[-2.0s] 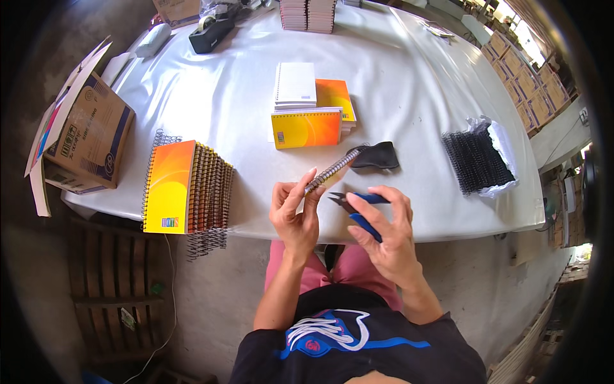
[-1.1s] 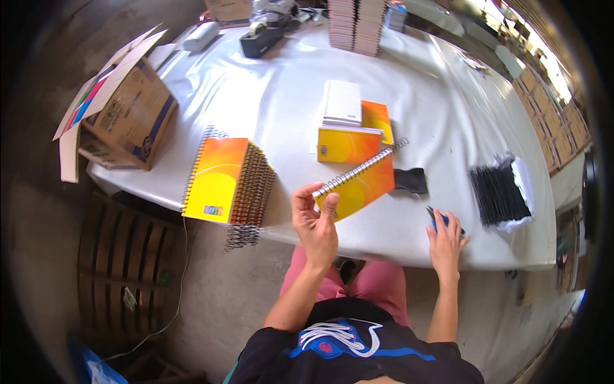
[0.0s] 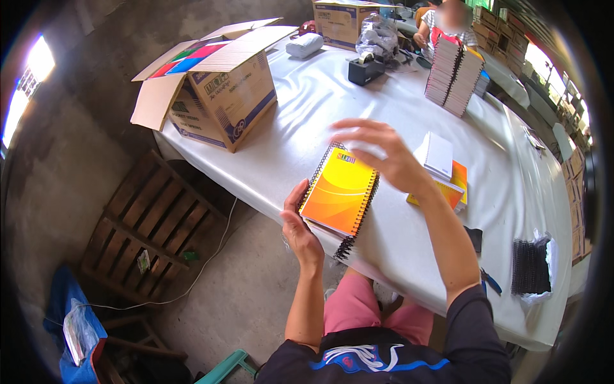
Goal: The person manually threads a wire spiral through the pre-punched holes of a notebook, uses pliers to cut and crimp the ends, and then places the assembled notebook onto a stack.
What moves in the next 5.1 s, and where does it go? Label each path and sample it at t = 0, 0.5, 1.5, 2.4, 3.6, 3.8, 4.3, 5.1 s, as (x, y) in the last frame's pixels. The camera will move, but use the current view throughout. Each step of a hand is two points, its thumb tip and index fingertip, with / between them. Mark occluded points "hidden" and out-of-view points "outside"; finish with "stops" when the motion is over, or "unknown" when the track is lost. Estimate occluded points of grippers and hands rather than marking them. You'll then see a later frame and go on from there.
black rubber pad: (474, 240) (474, 240) (474, 240) (474, 240) (474, 240) (474, 240) (481, 230) (455, 243)
yellow-orange notebook: (436, 195) (436, 195) (431, 198) (421, 248) (426, 245) (428, 243) (422, 256) (422, 254)
black wire spiral: hidden hidden hidden (512, 259) (466, 274) (470, 266) (454, 285) (453, 273)
left hand: (280, 212)/(300, 183) (283, 195)/(307, 176) (428, 198)/(433, 190) (441, 261)/(437, 241) (439, 258)/(436, 231) (442, 260)/(439, 235) (434, 269)/(424, 251) (435, 268)/(422, 243)
right hand: (353, 150)/(334, 141) (364, 151)/(350, 151) (450, 213)/(459, 195) (523, 245)/(524, 233) (455, 262)/(455, 245) (459, 262)/(458, 248) (470, 248)/(469, 237) (445, 254)/(442, 246)

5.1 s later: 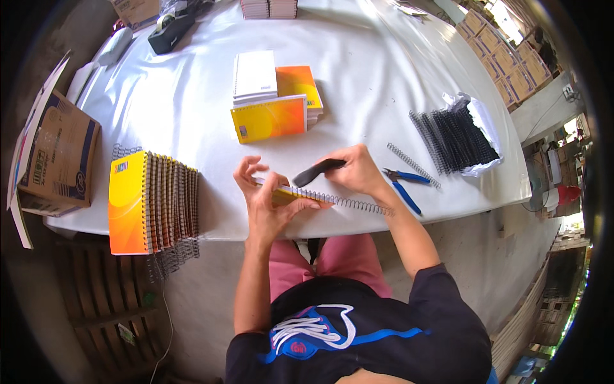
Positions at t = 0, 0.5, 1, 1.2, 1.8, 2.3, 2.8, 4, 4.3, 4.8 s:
blue-handled cutting pliers: (403, 184) (403, 184) (403, 184) (403, 184) (361, 205) (332, 226) (370, 193) (407, 160) stops
black rubber pad: (317, 172) (308, 199) (288, 166) (324, 158) stops
yellow-orange notebook: (294, 195) (300, 199) (298, 198) (300, 194) (308, 167) (314, 171) (277, 173) (125, 201) (133, 202) (125, 205)
black wire spiral: (342, 202) (335, 205) (311, 197) (313, 190) (314, 162) (320, 163) (263, 152) (92, 218) (102, 212) hidden
left hand: (316, 205)/(282, 187) (315, 202)/(276, 183) (306, 202)/(260, 173) (285, 184)/(268, 176) (295, 188)/(286, 172) (302, 199)/(298, 176) (229, 192)/(223, 175) (114, 234)/(102, 225) (102, 232)/(114, 204) (293, 145)/(286, 107)
right hand: (322, 182)/(312, 175) (319, 178)/(305, 172) (302, 172)/(291, 163) (346, 161)/(343, 133) (352, 218)/(353, 187) (330, 237)/(315, 214) (370, 200)/(373, 176) (127, 164)/(130, 138) (132, 163)/(142, 149) (341, 155)/(342, 123)

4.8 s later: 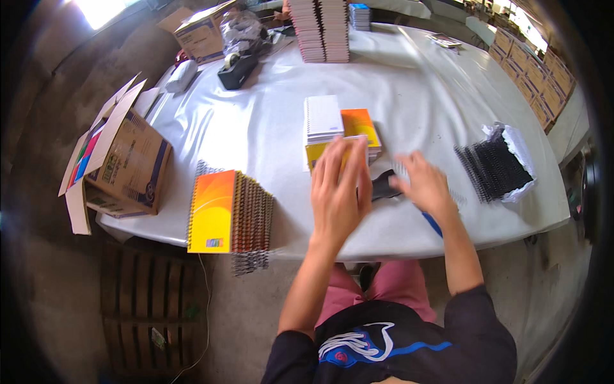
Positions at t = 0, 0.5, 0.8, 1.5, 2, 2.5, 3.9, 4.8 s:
black rubber pad: (385, 185) (385, 185) (385, 185) (385, 185) (385, 185) (373, 189) (425, 214) (380, 204)
yellow-orange notebook: (324, 154) (323, 173) (358, 227) (366, 222) (370, 219) (368, 228) (370, 220) (379, 226)
black wire spiral: hidden (482, 220) (430, 205) (420, 216) (416, 227) (423, 230) (421, 234) (403, 225)
left hand: (356, 174)/(351, 143) (349, 173)/(352, 164) (386, 233)/(387, 213) (396, 225)/(378, 208) (397, 228)/(382, 204) (393, 236)/(374, 217) (397, 234)/(374, 217) (389, 231)/(350, 201)
right hand: (393, 185)/(394, 157) (450, 191)/(450, 175) (427, 206)/(422, 191) (411, 224)/(407, 211) (410, 230)/(402, 204) (396, 193)/(383, 186) (401, 215)/(395, 211) (386, 205)/(378, 202)

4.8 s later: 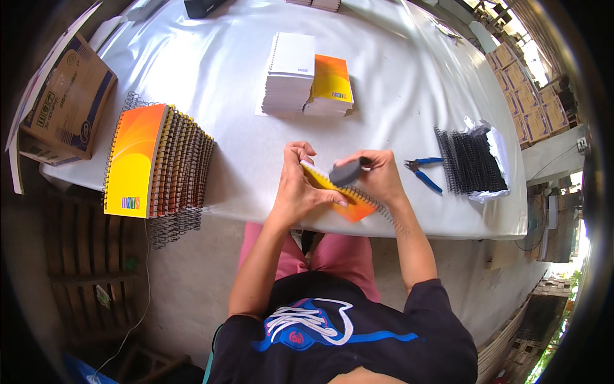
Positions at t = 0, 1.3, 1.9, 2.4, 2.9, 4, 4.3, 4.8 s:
blue-handled cutting pliers: (422, 170) (422, 170) (430, 177) (362, 165) (373, 170) (359, 214) (333, 228) (327, 223)
black rubber pad: (347, 172) (356, 144) stops
yellow-orange notebook: (338, 195) (340, 190) (353, 169) (355, 186) (345, 183) (321, 182) (303, 169) (303, 168)
black wire spiral: (366, 199) (353, 188) (356, 169) (357, 181) (345, 178) (327, 177) (313, 161) (313, 163)
left hand: (348, 203)/(307, 159) (324, 179)/(311, 163) (327, 178)/(314, 151) (328, 180)/(327, 163) (339, 189)/(333, 170) (308, 194)/(291, 192) (300, 196)/(286, 198) (298, 198)/(289, 202)
right hand: (349, 172)/(341, 166) (386, 160)/(396, 124) (400, 179)/(410, 158) (352, 185)/(355, 151) (354, 183)/(354, 149) (362, 232)/(353, 194) (339, 242)/(325, 210) (335, 239)/(319, 206)

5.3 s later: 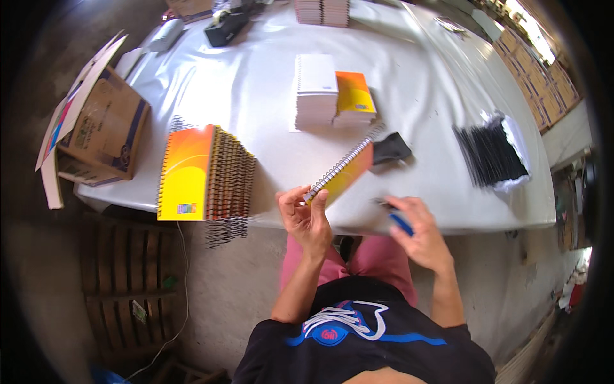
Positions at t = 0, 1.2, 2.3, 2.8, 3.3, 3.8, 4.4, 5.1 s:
blue-handled cutting pliers: (396, 217) (448, 187) stops
black rubber pad: (391, 149) (391, 149) (391, 149) (391, 149) (391, 149) (391, 149) (385, 158) (417, 152)
yellow-orange notebook: (342, 173) (208, 92) (184, 172) stops
stack of unbound yellow-orange notebooks: (355, 97) (355, 97) (355, 97) (355, 97) (343, 100) (353, 89) (335, 123) (329, 139)
left hand: (323, 192)/(311, 189) (214, 231)/(152, 191) (165, 217)/(164, 181) (141, 244)/(141, 203) (295, 87)/(265, 94) (316, 90)/(277, 86) (335, 133)/(336, 100) (320, 152)/(322, 124)
right hand: (396, 229)/(394, 198) (212, 22)/(188, 8) (197, 206)/(190, 178) (234, 118)/(241, 86) (347, 92)/(350, 99) (353, 84)/(353, 85) (390, 182)/(382, 142) (356, 156)/(349, 112)

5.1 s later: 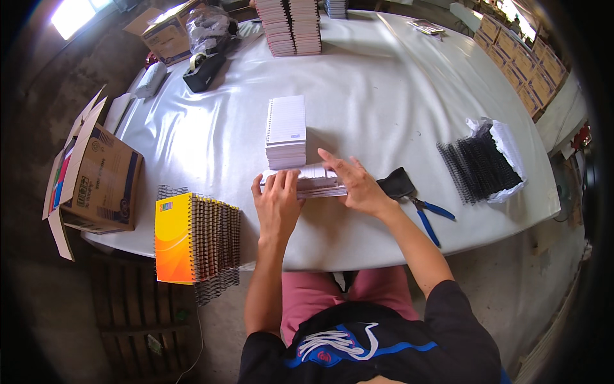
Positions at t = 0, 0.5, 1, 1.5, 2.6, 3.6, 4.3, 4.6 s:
stack of unbound yellow-orange notebooks: (307, 182) (304, 174) (302, 169) (299, 161) stops
yellow-orange notebook: hidden hidden hidden (311, 179) (318, 183) (320, 188) (321, 233) (322, 226)
left hand: (300, 196)/(296, 170) (300, 192)/(297, 152) (296, 187)/(297, 154) (299, 181)/(306, 162) (307, 196)/(309, 171) (309, 189)/(307, 162) (341, 234)/(321, 228) (353, 230)/(326, 220)
right hand: (336, 195)/(321, 155) (326, 194)/(338, 139) (322, 183)/(324, 130) (343, 178)/(333, 167) (342, 188)/(334, 183) (346, 186)/(331, 157) (451, 169)/(457, 153) (461, 161)/(454, 146)

